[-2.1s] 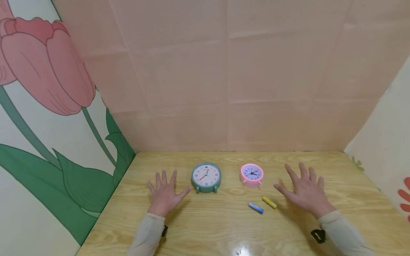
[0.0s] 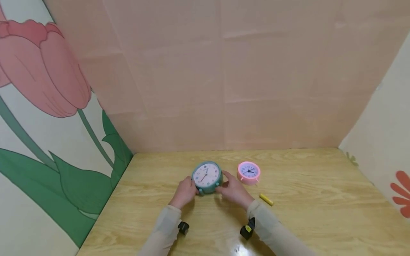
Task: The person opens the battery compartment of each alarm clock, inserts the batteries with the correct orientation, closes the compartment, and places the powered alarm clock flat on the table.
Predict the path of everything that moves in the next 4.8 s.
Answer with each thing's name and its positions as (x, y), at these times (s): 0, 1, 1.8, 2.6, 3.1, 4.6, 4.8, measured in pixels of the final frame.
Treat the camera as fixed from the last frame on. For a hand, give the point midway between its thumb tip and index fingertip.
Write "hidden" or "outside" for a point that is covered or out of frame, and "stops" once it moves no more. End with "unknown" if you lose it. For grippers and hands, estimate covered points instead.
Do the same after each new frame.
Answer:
teal alarm clock: (208, 176) (214, 176) (216, 178) (214, 179) (214, 180) (212, 184) (213, 187)
left hand: (203, 183) (211, 188) (212, 169) (220, 170) (219, 170) (210, 181) (210, 186)
right hand: (226, 180) (228, 174) (225, 177) (220, 179) (221, 186) (227, 197) (228, 200)

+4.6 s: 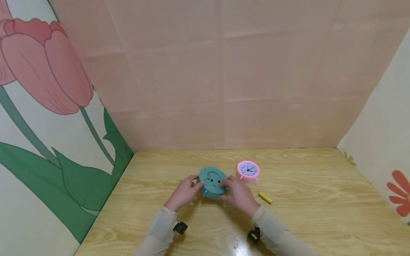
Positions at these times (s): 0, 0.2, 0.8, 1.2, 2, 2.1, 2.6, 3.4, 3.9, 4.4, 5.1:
teal alarm clock: (212, 182) (213, 185) (213, 188) (214, 192) stops
teal battery cover: (212, 187) (213, 190) (214, 193) stops
left hand: (209, 179) (209, 184) (211, 190) (212, 193) (212, 187) stops
right hand: (226, 195) (227, 198) (227, 202) (227, 204) (222, 189) (222, 190) (224, 195) stops

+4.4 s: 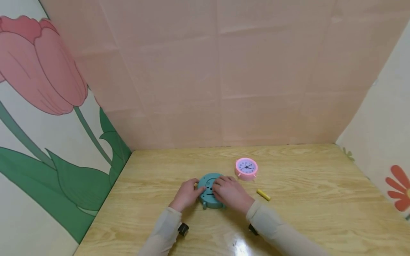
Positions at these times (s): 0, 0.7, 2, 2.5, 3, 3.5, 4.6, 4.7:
teal battery cover: (211, 193) (210, 193) (211, 192) (231, 185) (232, 188) (232, 190) (236, 189) (236, 189)
right hand: (220, 192) (221, 193) (224, 194) (237, 188) (247, 190) (244, 192) (252, 198) (252, 198)

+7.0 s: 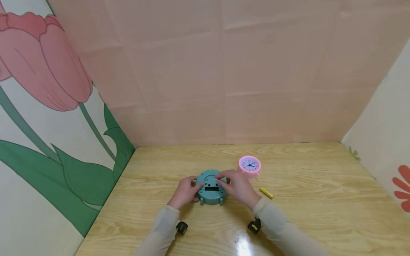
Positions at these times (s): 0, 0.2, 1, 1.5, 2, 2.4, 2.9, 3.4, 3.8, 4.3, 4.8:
blue battery: (221, 180) (220, 180) (217, 185) (215, 187) stops
right hand: (223, 181) (222, 181) (220, 187) (218, 188) (219, 189) (219, 191) (231, 179) stops

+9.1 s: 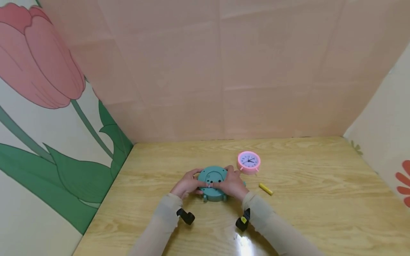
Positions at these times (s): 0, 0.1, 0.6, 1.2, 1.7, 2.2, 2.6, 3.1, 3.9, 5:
teal battery cover: (244, 184) (244, 184) (244, 184) (244, 184) (244, 184) (244, 184) (244, 184) (244, 184) (244, 184) (237, 174)
right hand: (226, 178) (227, 177) (229, 177) (220, 175) (216, 175) (215, 175) (217, 175) (219, 175) (244, 176) (246, 177)

